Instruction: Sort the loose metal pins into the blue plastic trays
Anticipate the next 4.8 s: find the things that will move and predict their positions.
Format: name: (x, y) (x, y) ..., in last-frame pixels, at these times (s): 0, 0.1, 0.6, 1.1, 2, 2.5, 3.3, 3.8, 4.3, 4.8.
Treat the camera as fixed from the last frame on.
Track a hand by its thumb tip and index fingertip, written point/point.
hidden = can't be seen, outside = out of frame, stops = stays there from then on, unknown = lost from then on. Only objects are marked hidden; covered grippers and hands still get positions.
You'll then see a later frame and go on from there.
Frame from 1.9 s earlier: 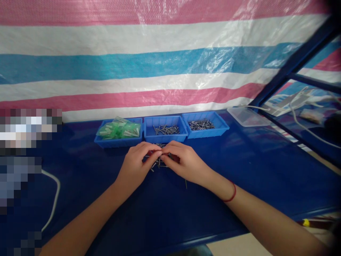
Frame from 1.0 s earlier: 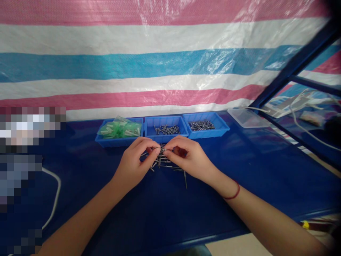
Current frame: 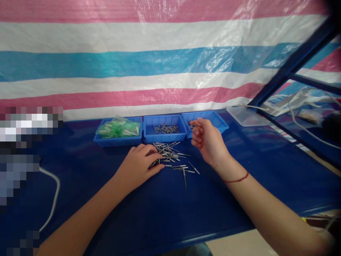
metal pin: hidden hidden hidden (160, 150) (162, 150) (164, 146) (195, 126) hidden hidden hidden
metal pin: hidden hidden hidden hidden hidden hidden hidden (144, 163) (158, 153) (160, 150)
left hand: (162, 165)/(161, 158) (161, 166)/(161, 158) (157, 162)/(161, 159) (156, 152)/(160, 148) (160, 153)/(161, 153) (156, 152)/(158, 150) (156, 158)/(158, 154) (142, 163)/(144, 167) (152, 154)/(155, 157) (158, 151)/(157, 150)
right hand: (197, 119)/(193, 124) (191, 124)/(187, 128) (181, 132)/(179, 137) (163, 157)/(159, 160) (162, 157)/(160, 158) (164, 150)/(165, 150) (202, 116)/(196, 122) (186, 128)/(183, 133) (160, 156)/(161, 161) (159, 157)/(158, 161)

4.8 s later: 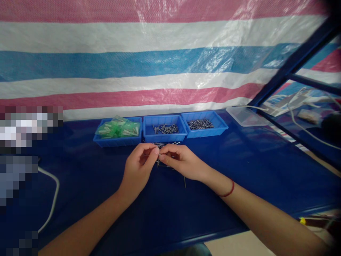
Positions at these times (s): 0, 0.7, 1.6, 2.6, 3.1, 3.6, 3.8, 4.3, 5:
metal pin: (159, 151) (160, 150) (171, 144) hidden hidden hidden hidden hidden hidden
left hand: (158, 151)/(157, 151) (158, 153)/(159, 152) (155, 151)/(156, 145) (179, 183)/(187, 173) (164, 167)/(168, 165) (158, 157)/(163, 150) (158, 156)/(165, 145) (159, 152)/(160, 149) (158, 151)/(159, 149)
right hand: (159, 158)/(158, 161) (161, 157)/(160, 156) (173, 139)/(175, 148) (187, 132)/(186, 131) (183, 136)/(181, 134) (167, 153)/(165, 155) (165, 157)/(161, 157) (164, 152)/(160, 155) (165, 153)/(161, 155)

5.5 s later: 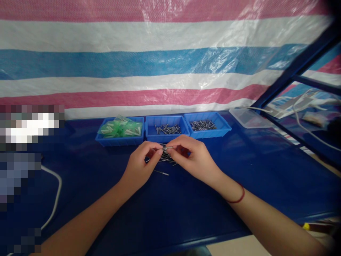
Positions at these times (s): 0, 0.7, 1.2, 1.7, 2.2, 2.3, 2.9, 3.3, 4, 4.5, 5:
small bunch of metal pins: (167, 147) (201, 120) (192, 126) hidden hidden hidden hidden hidden hidden hidden hidden
metal pin: (196, 169) (196, 169) (184, 162) (170, 154) (167, 147) (166, 146) (167, 148) (166, 146) (179, 134) hidden hidden
metal pin: (163, 173) (163, 173) (163, 173) (163, 173) (163, 173) (163, 173) (163, 173) (163, 173) (163, 171) (164, 152) (164, 151)
left hand: (161, 153)/(162, 151) (192, 190)/(201, 178) (193, 188)/(195, 190) (167, 157)/(176, 152) (160, 152)/(161, 150) (160, 152)/(162, 150) (163, 154)/(165, 151) (162, 152)/(161, 146) (162, 169)/(160, 170) (162, 152)/(163, 148) (163, 151)/(162, 151)
right hand: (170, 151)/(167, 152) (200, 121)/(198, 117) (191, 128)/(186, 125) (167, 164)/(163, 161) (169, 151)/(168, 149) (169, 150)/(168, 148) (169, 151)/(166, 150) (170, 147)/(167, 150) (183, 132)/(178, 137) (165, 156)/(166, 161) (164, 157)/(163, 161)

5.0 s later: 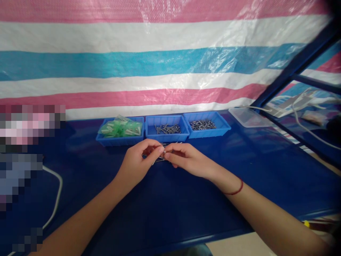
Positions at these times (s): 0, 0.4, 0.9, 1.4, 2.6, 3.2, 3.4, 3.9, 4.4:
metal pin: (164, 150) (164, 148) (167, 145) (197, 124) hidden hidden hidden hidden hidden
metal pin: hidden hidden hidden hidden (164, 148) (165, 149) (165, 149) (165, 146) (173, 142)
right hand: (164, 156)/(163, 161) (165, 153)/(165, 156) (168, 149)/(169, 149) (200, 119)/(197, 125) (170, 152)/(165, 149) (167, 155)/(164, 158) (167, 155)/(164, 157) (169, 151)/(166, 152) (177, 142)/(175, 146)

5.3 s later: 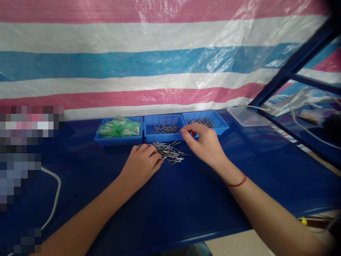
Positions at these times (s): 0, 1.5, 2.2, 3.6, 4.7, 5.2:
metal pin: hidden (164, 147) (165, 145) (186, 124) hidden hidden
metal pin: hidden (159, 166) (159, 166) (159, 165) hidden (161, 148)
left hand: (162, 161)/(159, 161) (159, 149)/(158, 151) (158, 149)/(160, 149) (165, 168)/(151, 169) (158, 155)/(158, 157) (160, 152)/(162, 152)
right hand: (185, 132)/(182, 136) (166, 150)/(164, 153) (166, 149)/(167, 149) (190, 126)/(185, 125) (172, 147)/(166, 146) (164, 150)/(164, 149)

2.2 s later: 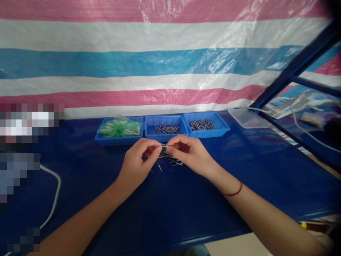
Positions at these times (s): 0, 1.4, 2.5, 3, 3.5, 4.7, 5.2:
metal pin: (165, 146) (187, 124) hidden hidden hidden hidden hidden
metal pin: (159, 166) (159, 166) hidden (162, 148) (163, 149) (198, 121) hidden
left hand: (159, 150)/(160, 149) (165, 169)/(151, 170) (158, 155)/(158, 158) (160, 152)/(162, 153) (164, 155)/(166, 154) (155, 151)/(157, 151) (149, 168)/(143, 168)
right hand: (166, 149)/(168, 150) (191, 127)/(186, 126) (172, 147)/(167, 146) (164, 151)/(165, 150) (166, 150)/(165, 151) (198, 121)/(198, 127) (180, 136)/(181, 143)

